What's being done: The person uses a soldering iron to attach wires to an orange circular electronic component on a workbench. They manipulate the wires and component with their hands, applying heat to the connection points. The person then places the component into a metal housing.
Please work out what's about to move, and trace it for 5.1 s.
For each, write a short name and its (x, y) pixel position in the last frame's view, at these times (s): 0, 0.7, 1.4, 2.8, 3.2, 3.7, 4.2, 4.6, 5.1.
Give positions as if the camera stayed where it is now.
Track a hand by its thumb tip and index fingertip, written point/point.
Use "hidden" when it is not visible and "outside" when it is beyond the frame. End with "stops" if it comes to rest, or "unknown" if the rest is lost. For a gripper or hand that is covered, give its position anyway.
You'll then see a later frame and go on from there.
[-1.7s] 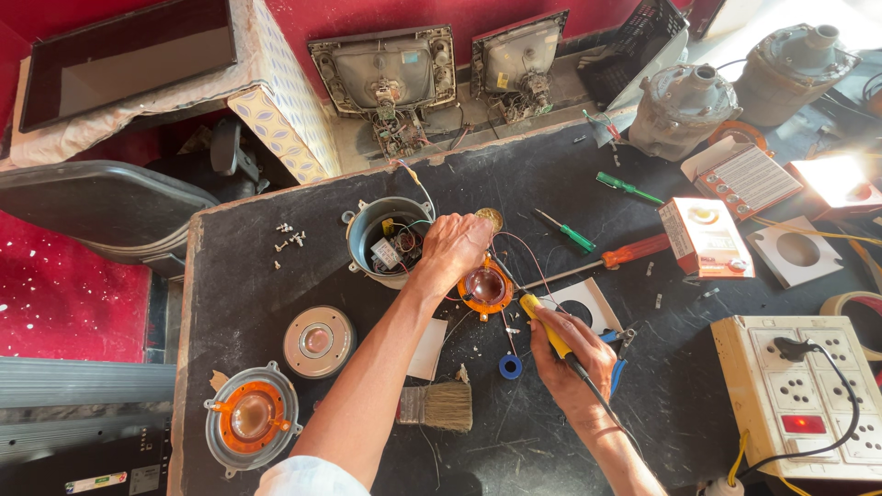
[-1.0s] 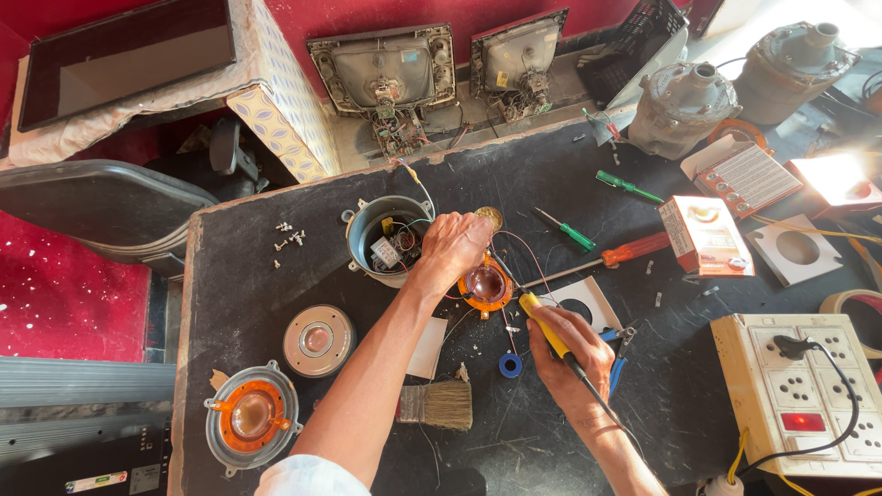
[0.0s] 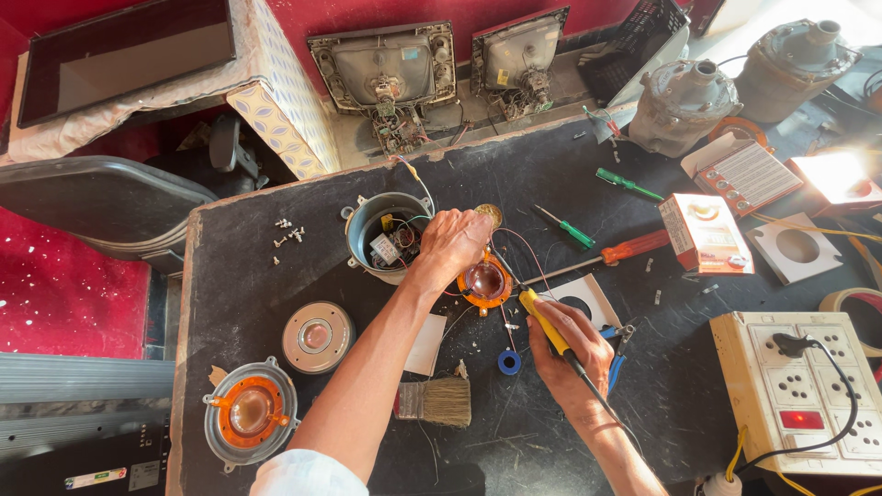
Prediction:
yellow soldering iron: (544, 321) (545, 319) (546, 320) (538, 324) (537, 324) (540, 327) (541, 326) (551, 328) (565, 329)
left hand: (480, 239)/(479, 236) (480, 237)/(479, 234) (479, 239)/(480, 235) (478, 241)/(481, 238) (479, 242)/(482, 241) (479, 241)/(482, 240) (480, 240)/(481, 240) (481, 227)/(482, 205) (481, 320)/(446, 297)
right hand: (530, 319)/(536, 302) (530, 319)/(537, 300) (533, 319)/(539, 302) (525, 329)/(528, 305) (525, 328)/(529, 306) (528, 328)/(532, 306) (528, 327)/(533, 307) (541, 324)/(547, 308) (553, 322)/(563, 308)

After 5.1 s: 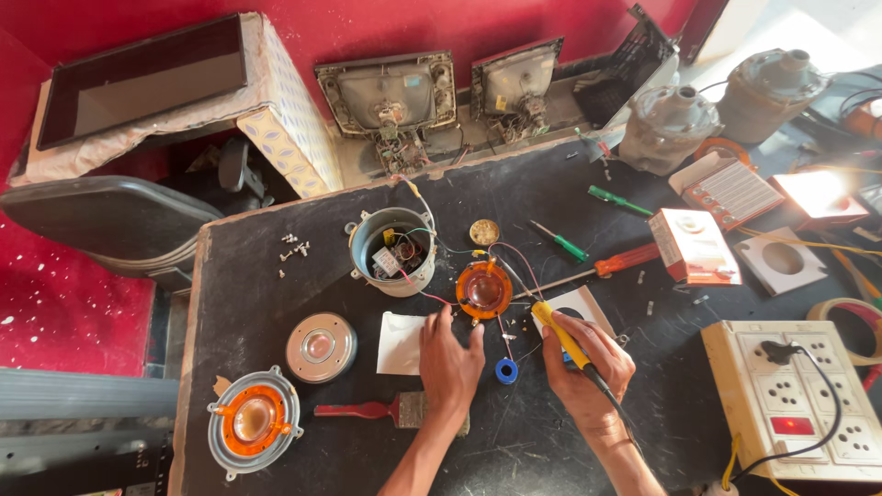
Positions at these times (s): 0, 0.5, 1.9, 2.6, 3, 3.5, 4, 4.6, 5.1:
yellow soldering iron: (560, 333) (577, 330) (566, 360) (566, 366) (566, 364) (565, 366) (565, 366) (562, 367) (556, 366)
orange circular diaphragm: (484, 289) (482, 301) (486, 325) stops
left hand: (479, 328)/(445, 306) (470, 308)/(462, 300) (477, 318)/(469, 306) (472, 323)/(456, 303) (471, 324)/(453, 304) (471, 322)/(459, 304) (470, 321)/(454, 304) stops
right hand: (548, 327)/(557, 313) (567, 322)/(576, 309) (556, 355)/(559, 346) (553, 362)/(554, 356) (557, 371)/(551, 359) (555, 371)/(551, 361) (556, 370)/(552, 360) (553, 370)/(548, 360) (548, 372)/(541, 360)

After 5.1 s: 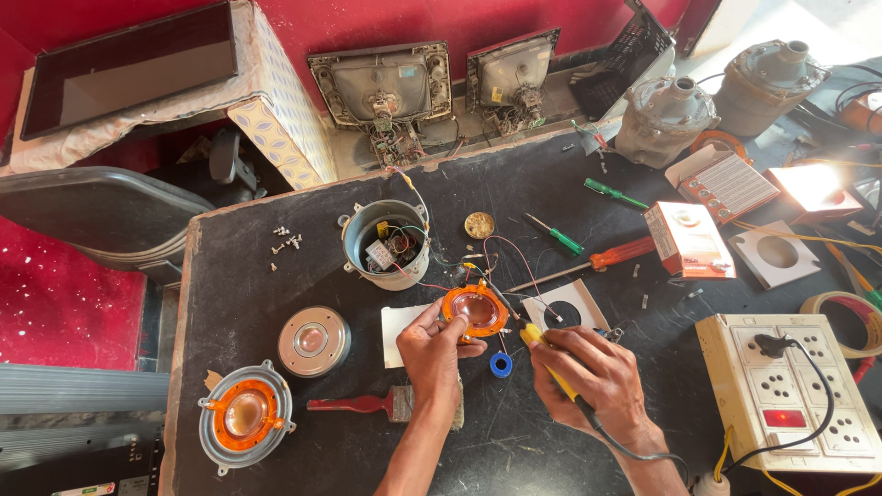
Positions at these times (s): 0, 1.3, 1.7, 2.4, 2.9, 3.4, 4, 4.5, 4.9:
yellow soldering iron: (549, 355) (548, 348) (547, 349) (550, 346) (547, 345) (553, 344) (600, 233) (581, 216) (581, 223)
left hand: (463, 315)/(445, 294) (472, 306)/(456, 286) (469, 311)/(452, 290) (466, 312)/(448, 291) (470, 314)/(452, 292) (473, 314)/(459, 294) (460, 322)/(436, 301) (454, 334)/(431, 313) (454, 312)/(438, 284)
right hand: (540, 361)/(533, 349) (541, 351)/(535, 336) (539, 353)/(535, 336) (542, 349)/(539, 333) (538, 351)/(536, 333) (546, 348)/(544, 331) (619, 233)/(610, 237) (600, 212)/(579, 214) (600, 220)/(568, 224)

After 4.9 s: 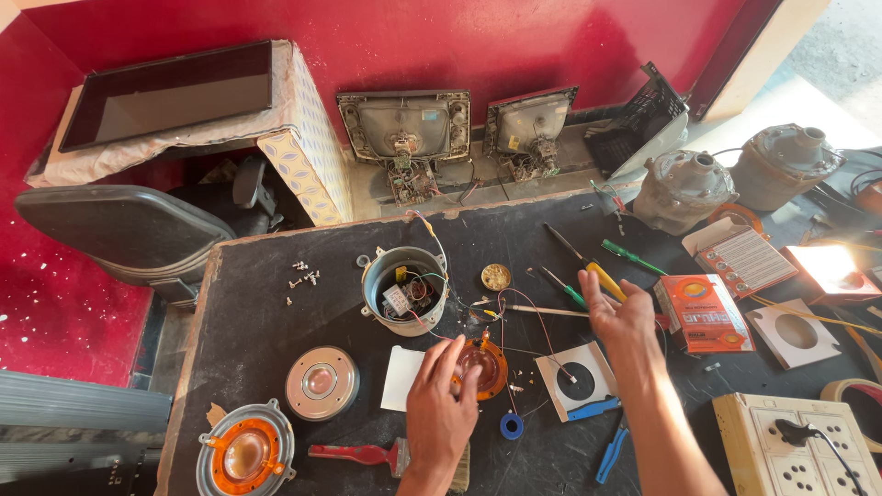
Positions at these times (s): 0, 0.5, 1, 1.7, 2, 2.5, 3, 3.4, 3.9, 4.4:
thin red and black wires: (531, 300) (525, 294) (514, 293) (515, 290) (507, 293) (512, 289) (515, 291) (518, 292) stops
left hand: (475, 368)/(461, 337) (484, 360)/(470, 319) (482, 318)/(494, 286) (499, 306)/(503, 304) (492, 293)/(495, 289) (490, 303)/(492, 299) (490, 311)/(492, 308) (488, 319)/(491, 314) (471, 314)/(472, 309) (468, 316)/(473, 316)
right hand: (623, 279)/(590, 280) (505, 323)/(504, 310) (507, 328)/(518, 294) (522, 314)/(518, 290) (503, 308)/(508, 280) (504, 314)/(502, 304) (515, 313)/(499, 325) (505, 324)/(505, 317) (492, 336)/(494, 318) (479, 334)/(476, 322)

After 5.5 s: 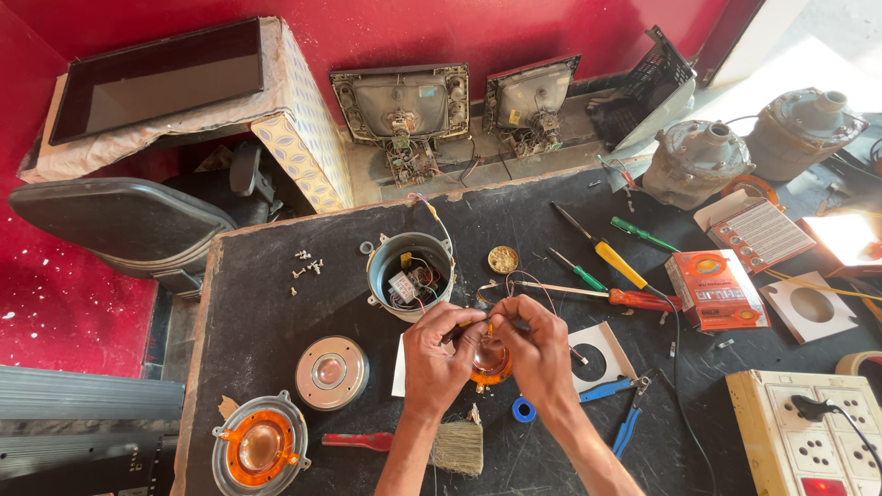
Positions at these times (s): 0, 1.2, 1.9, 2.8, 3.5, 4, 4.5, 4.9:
yellow soldering iron: (617, 263) (611, 260) (609, 258) (619, 247) (552, 267) (502, 233) (496, 240) (519, 245)
round metal housing with transformer: (411, 274) (400, 260) (395, 234) stops
left hand: (484, 324)/(483, 314) (470, 299)/(474, 291) (457, 273)/(463, 264) (457, 277)/(461, 265) (455, 279)/(463, 261) (477, 260)/(476, 252) (476, 272)/(475, 264) (466, 270)/(465, 267)
right hand: (496, 316)/(494, 318) (631, 255)/(595, 248) (625, 261)/(598, 248) (608, 242)/(616, 232) (538, 272)/(545, 256) (491, 258)/(486, 234) (496, 270)/(481, 242) (510, 257)/(516, 226)

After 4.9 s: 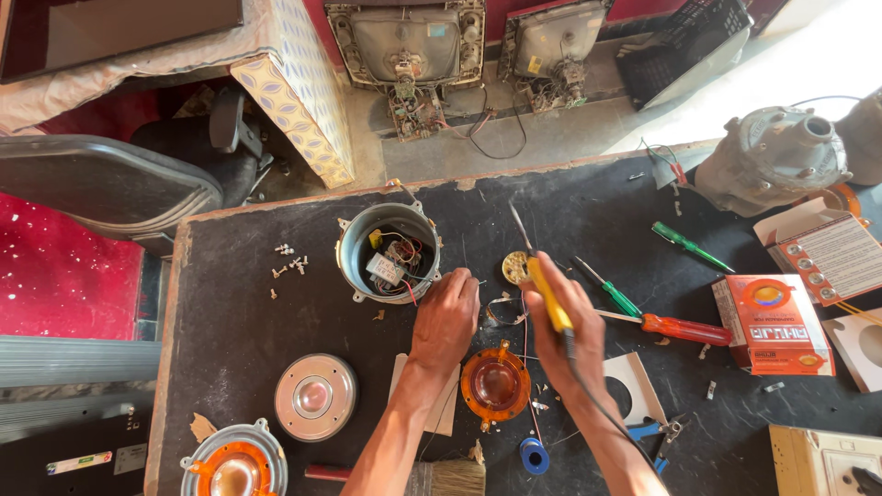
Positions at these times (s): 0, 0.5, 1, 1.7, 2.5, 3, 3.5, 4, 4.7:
yellow soldering iron: (547, 292) (570, 333) (564, 332) (561, 332) (560, 333) (560, 333) (554, 329) (555, 330) (565, 335)
right hand: (532, 293)/(541, 253) (558, 321)/(552, 304) (551, 317)/(544, 304) (546, 322)/(538, 303) (544, 320)/(538, 304) (544, 321)/(538, 303) (541, 322)/(531, 306) (541, 320)/(535, 301) (552, 321)/(542, 307)

